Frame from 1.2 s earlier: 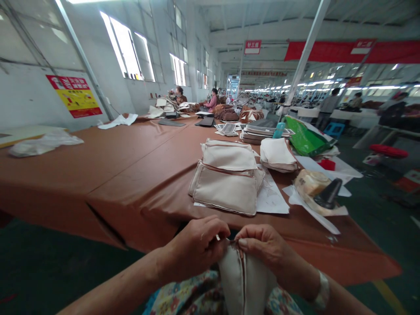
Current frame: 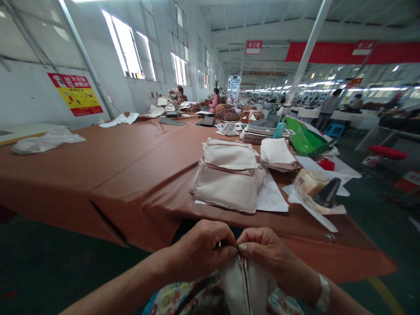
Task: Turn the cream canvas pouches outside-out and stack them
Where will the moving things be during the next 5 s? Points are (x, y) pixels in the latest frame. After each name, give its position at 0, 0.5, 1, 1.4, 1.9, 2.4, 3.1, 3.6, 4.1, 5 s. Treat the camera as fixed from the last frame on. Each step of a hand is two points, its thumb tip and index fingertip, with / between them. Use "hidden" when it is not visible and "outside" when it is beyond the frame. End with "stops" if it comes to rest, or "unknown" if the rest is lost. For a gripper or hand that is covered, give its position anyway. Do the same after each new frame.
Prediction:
cream canvas pouch: (246, 283) (247, 289) (240, 295) (238, 298) (241, 288) (240, 291) (246, 288) (249, 293) (250, 305) (237, 300)
left hand: (234, 251)/(233, 254) (246, 262)/(235, 262) (235, 267)/(240, 270) (250, 264)/(239, 269) (248, 266)/(235, 271) (246, 273)/(239, 277) (232, 267)/(231, 248) (237, 265)/(234, 270) (234, 276)/(237, 283) (237, 276)/(233, 282)
right hand: (237, 249)/(240, 257) (239, 249)/(244, 256) (244, 259)/(242, 271) (252, 275)/(241, 272) (256, 255)/(266, 277) (261, 270)/(254, 275) (248, 249)/(248, 267) (246, 258)/(243, 271) (243, 272)/(246, 276) (246, 281)/(261, 291)

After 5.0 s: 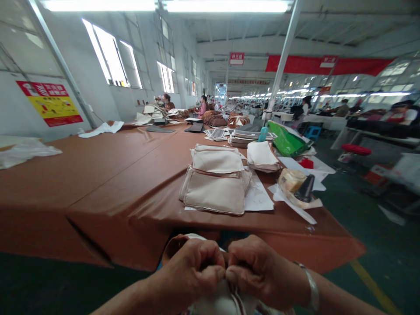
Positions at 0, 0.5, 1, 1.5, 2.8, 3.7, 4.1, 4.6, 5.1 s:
cream canvas pouch: (223, 297) (223, 239) (259, 146) (260, 151) stops
cream canvas pouch: (214, 192) (214, 192) (214, 192) (218, 189) (206, 272) (210, 271) (208, 266) (213, 281) (215, 278)
left hand: (221, 272)/(217, 279) (197, 219)/(200, 209) (226, 180)/(226, 175) (229, 190)/(226, 192) (195, 238)/(201, 240) (215, 240)/(215, 246) (217, 244)/(220, 242) (217, 262)/(217, 261) (223, 270)/(222, 265)
right hand: (227, 275)/(241, 282) (217, 201)/(214, 206) (268, 153)/(269, 152) (242, 165)/(239, 167) (221, 237)/(216, 241) (221, 239)/(213, 239) (235, 240)/(224, 230) (226, 248)/(221, 254) (231, 242)/(226, 244)

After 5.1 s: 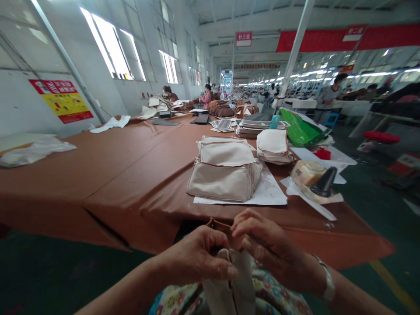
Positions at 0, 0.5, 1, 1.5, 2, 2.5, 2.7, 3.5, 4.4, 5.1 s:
cream canvas pouch: (228, 283) (233, 282) (235, 289) (233, 300) (239, 302) (241, 295) (242, 290) (207, 284) (230, 276) (230, 282)
left hand: (239, 281)/(236, 271) (235, 263)/(231, 267) (231, 260)/(222, 270) (236, 246)/(226, 272) (240, 276)/(228, 285) (226, 259)/(218, 271) (226, 262)/(219, 266) unknown
right hand: (246, 248)/(241, 249) (239, 242)/(247, 259) (234, 254)/(234, 256) (246, 266)/(239, 277) (251, 248)/(245, 269) (251, 255)/(265, 268) (254, 237)/(257, 258) (226, 259)/(241, 254) (237, 234)/(241, 244) (231, 248)/(227, 251)

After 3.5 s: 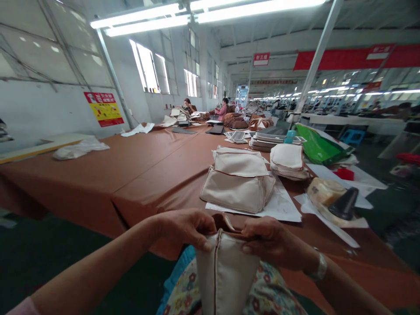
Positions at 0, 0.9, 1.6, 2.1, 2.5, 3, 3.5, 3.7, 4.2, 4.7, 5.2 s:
cream canvas pouch: (224, 271) (244, 270) (244, 277) (241, 277) (243, 277) (244, 283) (242, 287) (241, 288) (242, 287) (248, 285) (247, 282)
right hand: (242, 252)/(255, 252) (252, 233)/(255, 243) (246, 245)/(242, 248) (245, 249)/(244, 257) (246, 240)/(248, 250) (243, 244)/(247, 252) (244, 247)/(244, 252) (247, 251)/(244, 253) (259, 265)/(247, 267) (259, 255)/(265, 270) (257, 248)/(261, 260)

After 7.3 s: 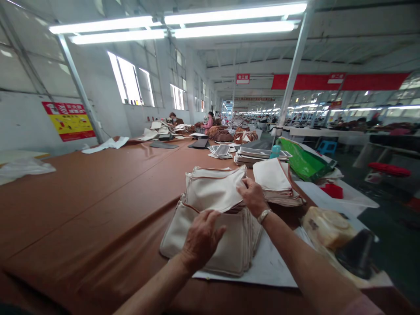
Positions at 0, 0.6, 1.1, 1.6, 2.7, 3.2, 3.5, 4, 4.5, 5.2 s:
cream canvas pouch: (205, 240) (198, 262) (203, 314) hidden hidden hidden hidden hidden hidden hidden
cream canvas pouch: (217, 192) (216, 217) (233, 236) (216, 242) (207, 275) stops
left hand: (222, 225)/(220, 215) (231, 246)/(219, 228) (233, 314)/outside unknown
right hand: (237, 185)/(238, 184) (236, 270)/(226, 274) (217, 244)/(214, 249) (239, 209)/(238, 213) unknown

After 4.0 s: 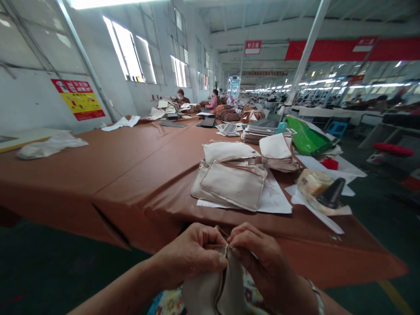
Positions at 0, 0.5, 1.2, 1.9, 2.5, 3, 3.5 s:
cream canvas pouch: (215, 287) (230, 284) (230, 300) (231, 289) (232, 290) (231, 299) (233, 310)
left hand: (230, 270)/(228, 263) (229, 261)/(225, 257) (220, 254)/(223, 260) (236, 258)/(236, 264) (241, 256)/(233, 262) (240, 268)/(232, 274) (246, 269)/(234, 274)
right hand: (237, 253)/(234, 257) (237, 244)/(234, 255) (233, 271)/(235, 275) (237, 258)/(241, 264) (233, 253)/(241, 258) (243, 264)/(237, 272) (252, 284)/(236, 278)

